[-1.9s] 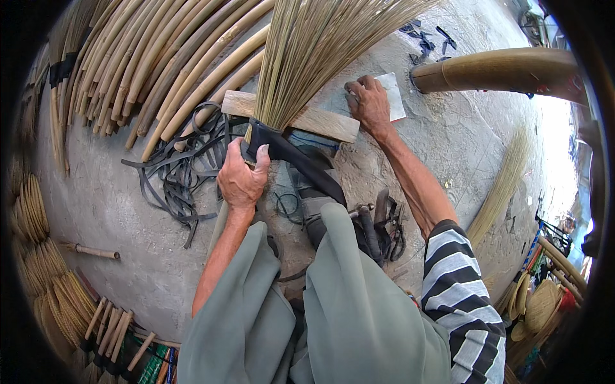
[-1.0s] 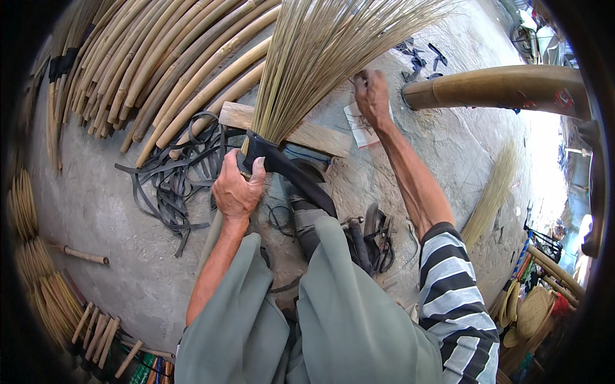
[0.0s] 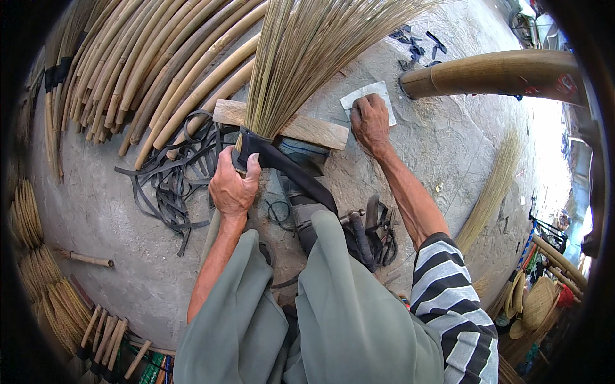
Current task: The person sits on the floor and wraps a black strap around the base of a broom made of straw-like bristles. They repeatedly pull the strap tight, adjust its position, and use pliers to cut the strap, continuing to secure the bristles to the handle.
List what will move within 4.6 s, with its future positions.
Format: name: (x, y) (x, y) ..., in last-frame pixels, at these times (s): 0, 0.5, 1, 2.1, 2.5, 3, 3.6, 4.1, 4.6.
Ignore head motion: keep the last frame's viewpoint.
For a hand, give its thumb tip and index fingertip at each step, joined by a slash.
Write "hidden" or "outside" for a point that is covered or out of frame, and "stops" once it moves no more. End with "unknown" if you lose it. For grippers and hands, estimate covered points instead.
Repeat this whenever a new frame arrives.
right hand: (356, 111)/(357, 105) (357, 123)/(352, 108) (355, 125)/(354, 117) (357, 124)/(356, 115) (358, 121)/(360, 115) (367, 122)/(368, 114) (369, 120)/(370, 111) (377, 126)/(377, 115) (378, 134)/(378, 127)

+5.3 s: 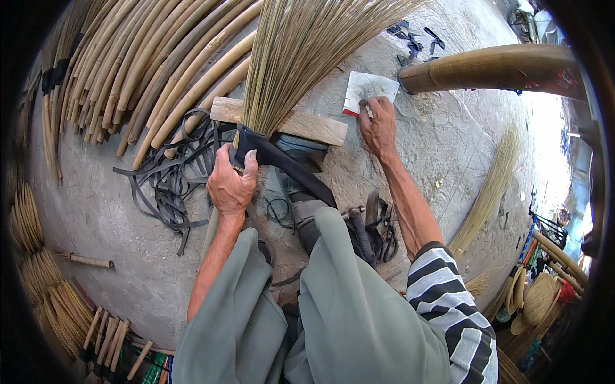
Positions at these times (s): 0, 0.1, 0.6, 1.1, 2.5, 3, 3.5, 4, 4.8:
right hand: (362, 111)/(363, 104) (356, 104)/(358, 97) (346, 102)/(346, 94) (366, 96)/(368, 92) (361, 166)/(367, 164) (389, 109)/(392, 107) (371, 178)/(375, 176) (368, 180)/(371, 175) (362, 196)/(364, 193)

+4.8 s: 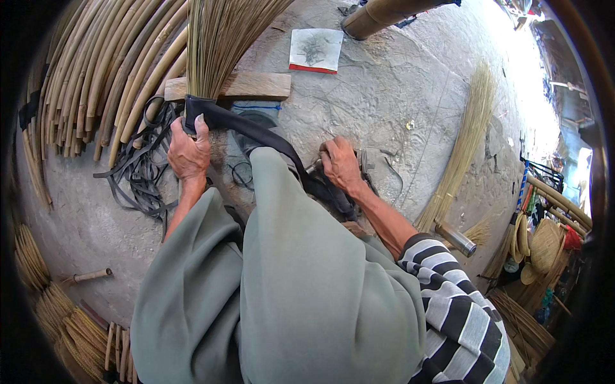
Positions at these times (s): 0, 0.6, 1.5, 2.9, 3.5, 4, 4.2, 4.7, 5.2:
black-handled scissors: hidden (366, 181) (372, 186) (345, 159) (345, 143) (338, 91) (351, 108) (346, 154) (343, 152)
right hand: (328, 149)/(329, 145) (361, 192)/(373, 181) (369, 192)/(369, 194) (345, 168)/(351, 168) (344, 152)/(351, 153) (336, 95)/(342, 105) (349, 115)/(354, 124) (345, 162)/(355, 165) (343, 159)/(350, 162)

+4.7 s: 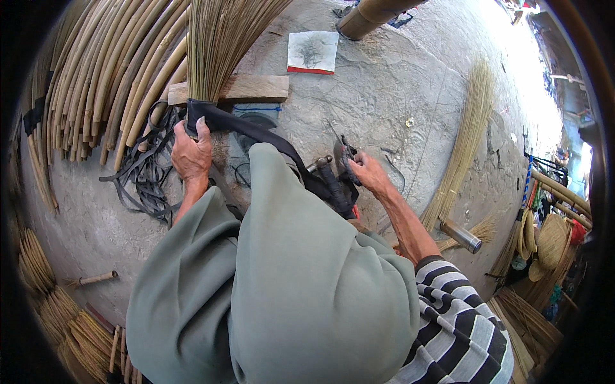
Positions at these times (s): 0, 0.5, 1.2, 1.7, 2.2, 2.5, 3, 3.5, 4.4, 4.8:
black-handled scissors: (347, 153) (344, 150) (343, 92) (343, 86) (343, 139) (341, 137) (348, 128) (338, 85) (345, 155) (342, 151)
right hand: (346, 161)/(356, 164) (344, 158)/(352, 161) (342, 101)/(347, 109) (341, 95)/(346, 105) (345, 145)/(351, 151) (343, 143)/(347, 151) (349, 135)/(349, 142) (333, 89)/(338, 100) (344, 172)/(357, 165) (342, 169)/(355, 162)

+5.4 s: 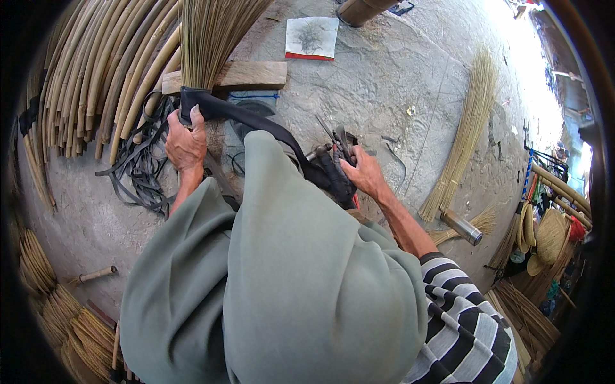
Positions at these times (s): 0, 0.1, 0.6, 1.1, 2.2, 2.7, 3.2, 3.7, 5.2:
straw broom: (199, 71) (198, 71) hidden hidden hidden hidden hidden hidden (185, 62)
wide black strap: (235, 114) (235, 114) hidden hidden hidden hidden hidden hidden (185, 98)
black-handled scissors: (339, 144) (340, 142) (337, 80) (347, 92) (340, 143) (334, 124) (343, 129) (362, 136) (258, 124)
right hand: (339, 162)/(352, 155) (339, 162)/(351, 154) (337, 96)/(348, 95) (347, 101)/(359, 109) (340, 155)/(350, 159) (330, 135)/(342, 140) (343, 132)/(351, 139) (357, 153)/(367, 153) (187, 85)/(197, 92)

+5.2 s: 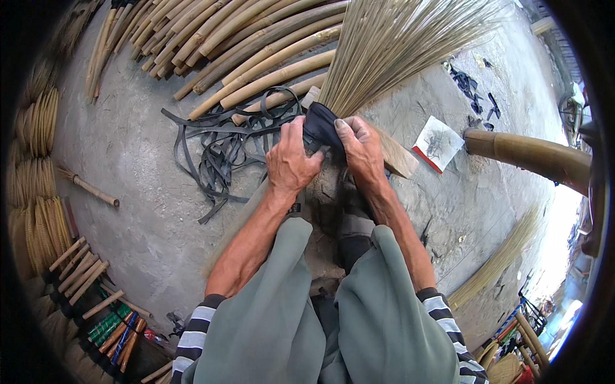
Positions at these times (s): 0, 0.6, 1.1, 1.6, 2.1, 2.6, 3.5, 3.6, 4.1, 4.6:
straw broom: (346, 94) (367, 127) (365, 123) (352, 111) (362, 130) (362, 126) (357, 122) (357, 123) (361, 130) (361, 131)
wide black strap: (323, 127) (343, 165) (342, 166) (326, 145) (336, 167) (341, 171) (330, 158) (333, 162) (335, 166) (338, 173)
left hand: (324, 153)/(305, 115) (331, 173)/(319, 145) (313, 172)/(309, 168) (317, 162)/(302, 125) (327, 176)/(317, 144) (309, 176)/(305, 172) (326, 173)/(312, 137) (328, 173)/(312, 139) (313, 178)/(311, 170) (309, 184)/(307, 180)
right hand: (338, 121)/(337, 131) (357, 168)/(359, 176) (366, 170)/(365, 173) (345, 144)/(344, 158) (344, 182)/(355, 192) (366, 173)/(370, 186) (342, 156)/(347, 169) (351, 158)/(353, 172) (348, 183)/(351, 185) (358, 184)/(363, 182)

